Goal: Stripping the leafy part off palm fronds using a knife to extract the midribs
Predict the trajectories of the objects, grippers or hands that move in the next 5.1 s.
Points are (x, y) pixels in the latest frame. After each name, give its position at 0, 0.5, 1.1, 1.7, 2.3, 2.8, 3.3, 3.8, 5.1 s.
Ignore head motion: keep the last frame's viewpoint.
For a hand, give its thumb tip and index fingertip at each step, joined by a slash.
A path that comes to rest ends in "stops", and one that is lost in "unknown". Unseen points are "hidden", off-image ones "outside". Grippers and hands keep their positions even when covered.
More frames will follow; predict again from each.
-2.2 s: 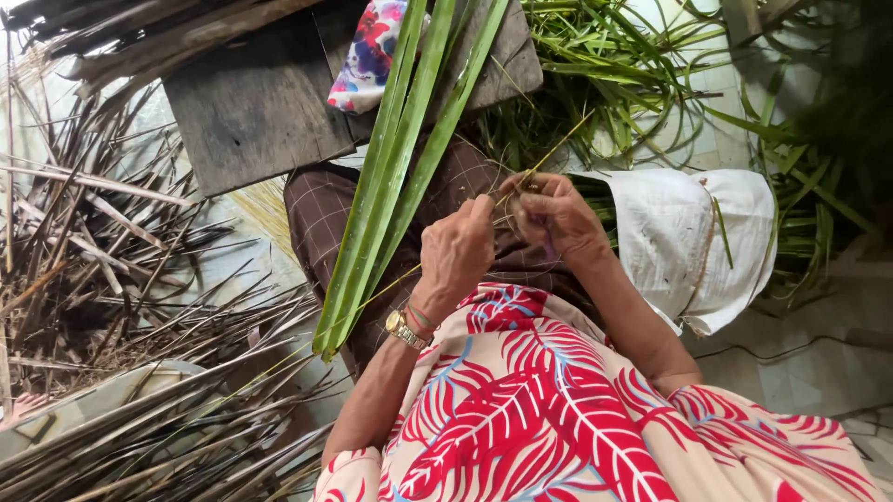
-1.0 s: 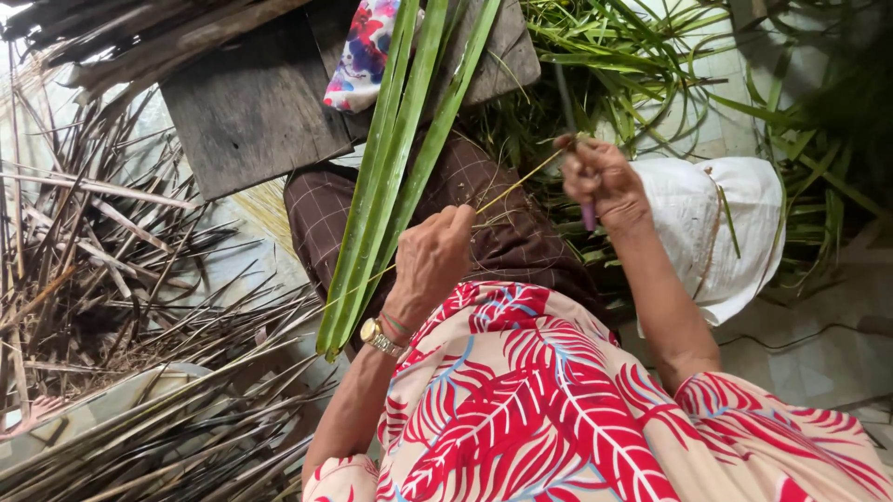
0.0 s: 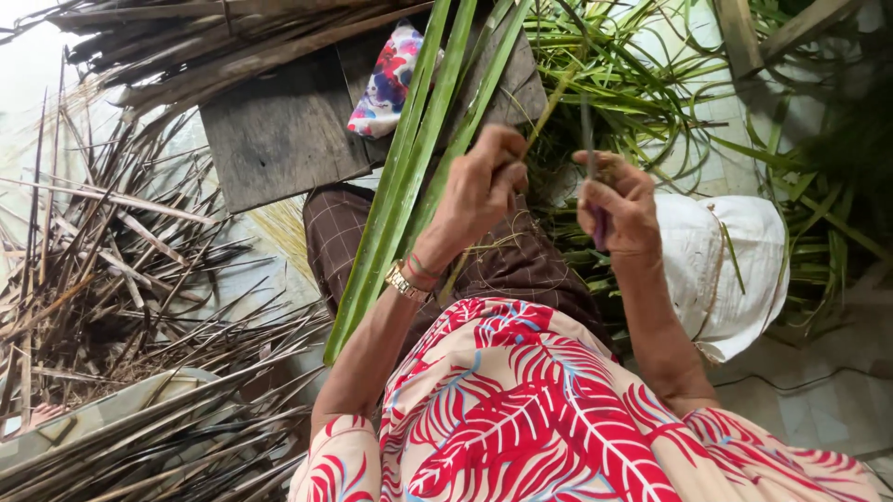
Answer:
purple-handled knife: (592, 170) (578, 174) (553, 185) (638, 164) (520, 217) (598, 158) (502, 230) (530, 198) (704, 162)
thin yellow palm midrib: (513, 167) (597, 152) (577, 147) (597, 143) (539, 169) (563, 168) (563, 160) (565, 150) (501, 219)
left hand: (520, 167)/(520, 148) (510, 215)/(511, 216) (501, 226)/(502, 226) (443, 258)/(447, 260) (484, 231)/(494, 239) (453, 263)/(462, 276) (486, 231)/(493, 246) (477, 245)/(485, 262) (307, 321)/(315, 322)
right hand: (585, 183)/(580, 159) (568, 183)/(565, 163) (553, 189)/(544, 175) (636, 131)/(626, 115) (517, 217)/(512, 202) (594, 145)/(586, 135) (500, 238)/(498, 224) (531, 212)/(525, 201) (708, 128)/(699, 123)

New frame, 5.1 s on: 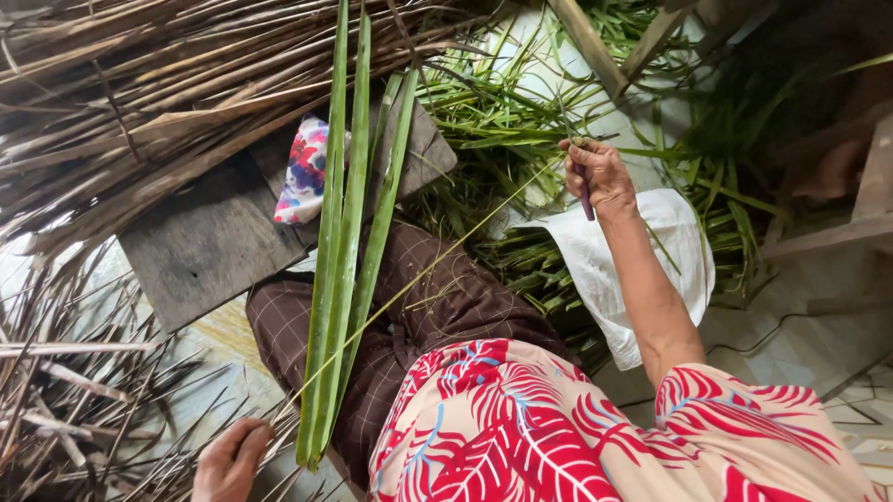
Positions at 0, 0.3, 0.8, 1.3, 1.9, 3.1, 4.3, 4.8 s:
purple-handled knife: (580, 174) (582, 182) (584, 191) (592, 217) (575, 213) (559, 225) (552, 229) (537, 220)
thin yellow palm midrib: (426, 272) (330, 318) (162, 399) (222, 353) (225, 346) hidden hidden hidden
bunch of green palm leaflets: (349, 230) (349, 230) (349, 230) (349, 230) (349, 230) (349, 230) (322, 240) (302, 243)
left hand: (263, 433)/(273, 431) (171, 466)/(188, 479) (111, 415)/(105, 413) (258, 376)/(257, 369) (249, 356)/(253, 352) (245, 490)/outside (356, 393)/(327, 392) (341, 399)/(324, 392)
right hand: (572, 146)/(565, 144) (607, 116)/(605, 110) (570, 164)/(564, 165) (576, 194)/(572, 199) (556, 193)/(554, 196) (544, 203)/(539, 207) (542, 216)/(538, 216) (526, 211)/(522, 209)

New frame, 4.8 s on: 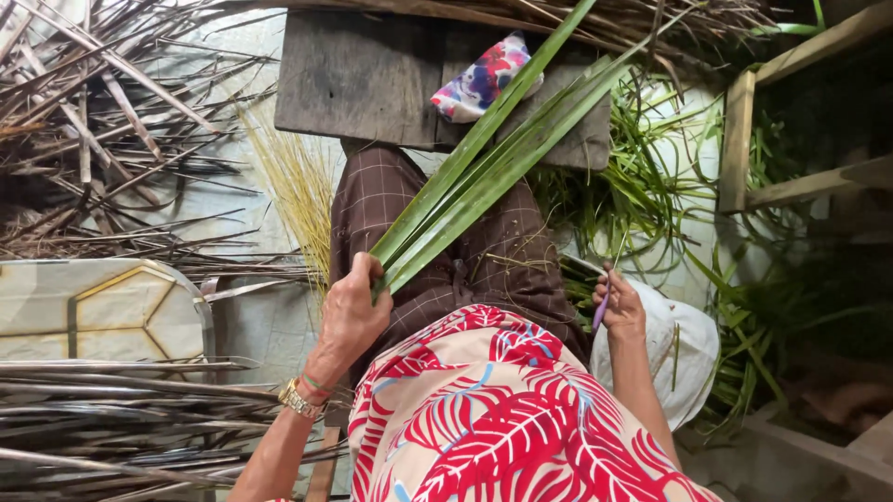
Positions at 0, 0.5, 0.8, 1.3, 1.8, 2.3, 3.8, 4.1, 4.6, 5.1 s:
purple-handled knife: (610, 282) (623, 255) (584, 253) (581, 264) (578, 265) (573, 255) (694, 210) (738, 279) (654, 230) (626, 248)
single green palm leaflet with midrib: (502, 165) (630, 154) (632, 152) (618, 151) (609, 164) (584, 156) (583, 217) (533, 120) (655, 203) (741, 224)
bunch of green palm leaflets: (502, 144) (496, 171) stops
left hand: (388, 293)/(379, 276) (492, 241)/(484, 242) (533, 228)/(526, 226) (537, 223)/(533, 223) (537, 225)/(534, 224) (529, 225)/(532, 220) (457, 242)/(458, 238) (432, 201)/(432, 187) (615, 232)/(617, 230) (633, 244)/(632, 245)
right hand: (608, 268)/(604, 264) (613, 261)/(613, 249) (582, 272)/(594, 258) (584, 281)/(591, 262) (583, 279)/(587, 260) (579, 266)/(580, 252) (701, 227)/(700, 225) (734, 288)/(727, 284) (659, 230)/(636, 240) (612, 240)/(619, 254)

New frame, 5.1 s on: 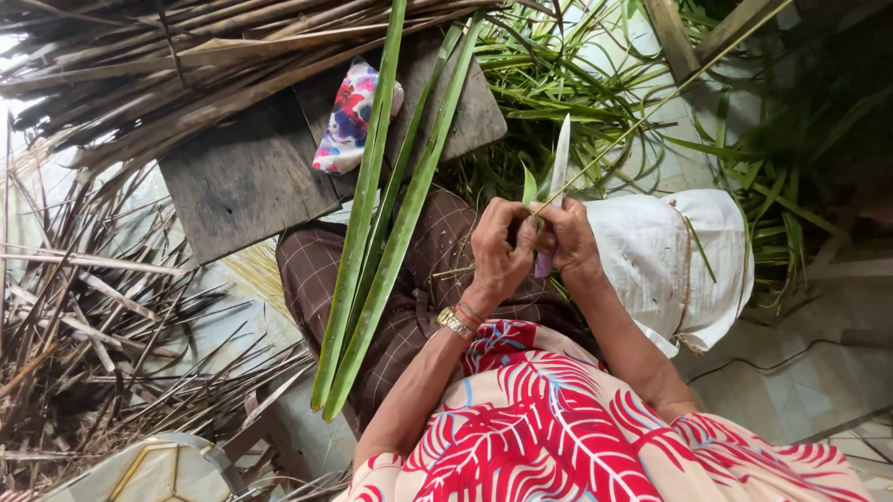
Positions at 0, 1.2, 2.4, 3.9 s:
purple-handled knife: (554, 199) (623, 102) (507, 228) (627, 158)
single green palm leaflet with midrib: (635, 128) (496, 188) (533, 168) (520, 217)
left hand: (532, 216)/(530, 218) (485, 228)/(493, 229) (497, 232)/(501, 236) (388, 338)/(390, 342)
right hand: (536, 200)/(552, 208) (613, 114)/(618, 114) (512, 237)/(513, 218) (631, 121)/(626, 114)

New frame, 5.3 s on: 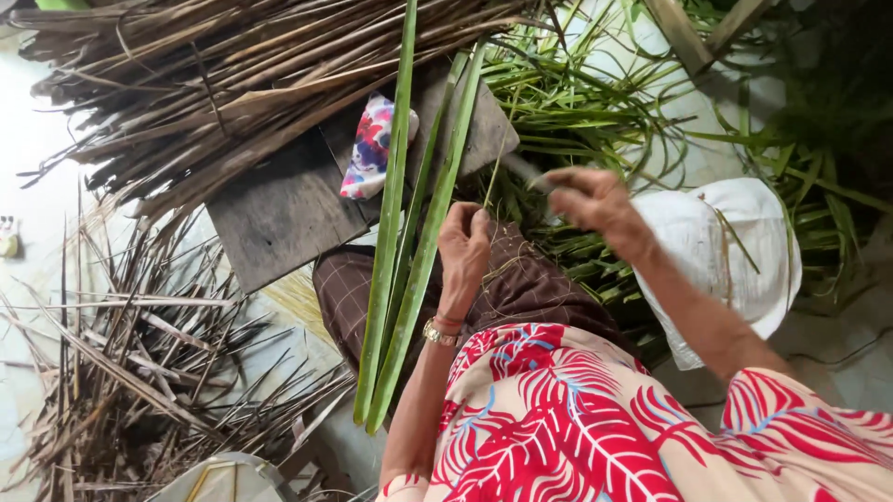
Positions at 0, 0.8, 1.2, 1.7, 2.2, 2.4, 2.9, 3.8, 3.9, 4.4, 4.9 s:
purple-handled knife: (537, 179) (512, 220) (525, 221) (568, 184) (588, 157) (589, 158) (625, 126) (556, 199) (553, 200) (530, 221) (563, 210)
single green palm leaflet with midrib: (500, 153) (545, 133) (551, 118) (566, 139) (562, 165) (551, 179) (516, 213) (530, 119) (533, 116) (554, 140) (555, 169)
left hand: (481, 214)/(487, 213) (508, 221)/(515, 224) (511, 221)/(517, 227) (519, 249)/(522, 253) (482, 300)/(485, 303) (467, 318)/(468, 320) (407, 357)/(410, 355) (495, 230)/(504, 236) (495, 231)/(504, 237) (506, 252)/(517, 257) (500, 275)/(506, 280)
right hand: (555, 196)/(545, 176) (516, 220)/(510, 209) (519, 213)/(516, 207) (565, 150)/(554, 150) (588, 123)/(576, 124) (589, 121)/(576, 123) (620, 94)/(615, 99) (555, 200)/(550, 194) (549, 209)/(543, 202) (528, 218)/(523, 213) (551, 185)/(542, 177)

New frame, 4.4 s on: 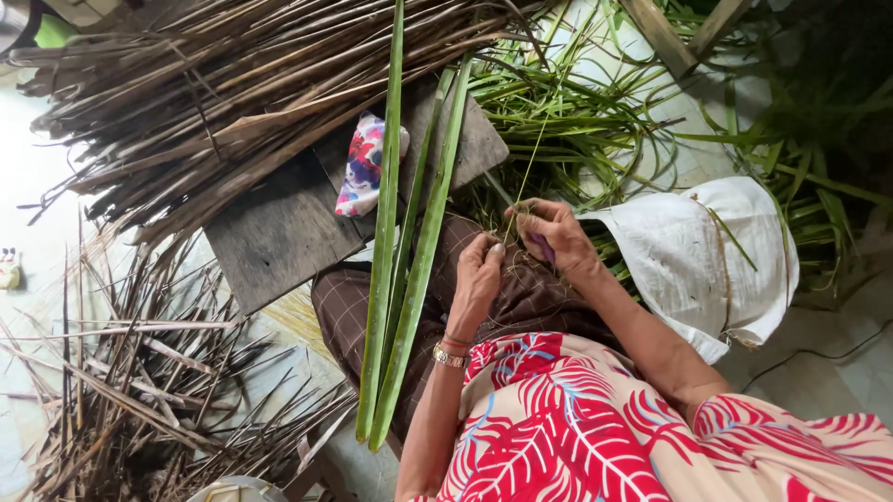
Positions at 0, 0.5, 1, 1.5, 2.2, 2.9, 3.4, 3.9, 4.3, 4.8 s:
purple-handled knife: (520, 216) (552, 205) (575, 185) (585, 155) (614, 131) (638, 115) (628, 153) (556, 192) (538, 228) (557, 223)
single green palm leaflet with midrib: (540, 137) (543, 165) (541, 187) (519, 196) (512, 203) (492, 232) (211, 132) (366, 238) (439, 283) (488, 259)
left hand: (498, 248)/(509, 252) (492, 270)/(499, 275) (465, 303)/(474, 307) (426, 326)/(431, 331) (391, 353)/(398, 353) (352, 386)/(357, 390) (347, 329)/(348, 321) (464, 211)/(459, 203) (509, 231)/(506, 224) (512, 242)/(513, 241)
right hand: (518, 213)/(513, 209) (539, 180)/(530, 173) (567, 155)/(558, 150) (578, 130)/(565, 126) (616, 92)/(601, 92) (643, 71)/(631, 72) (595, 157)/(626, 147) (554, 203)/(547, 193) (528, 204)/(514, 194) (545, 200)/(533, 191)

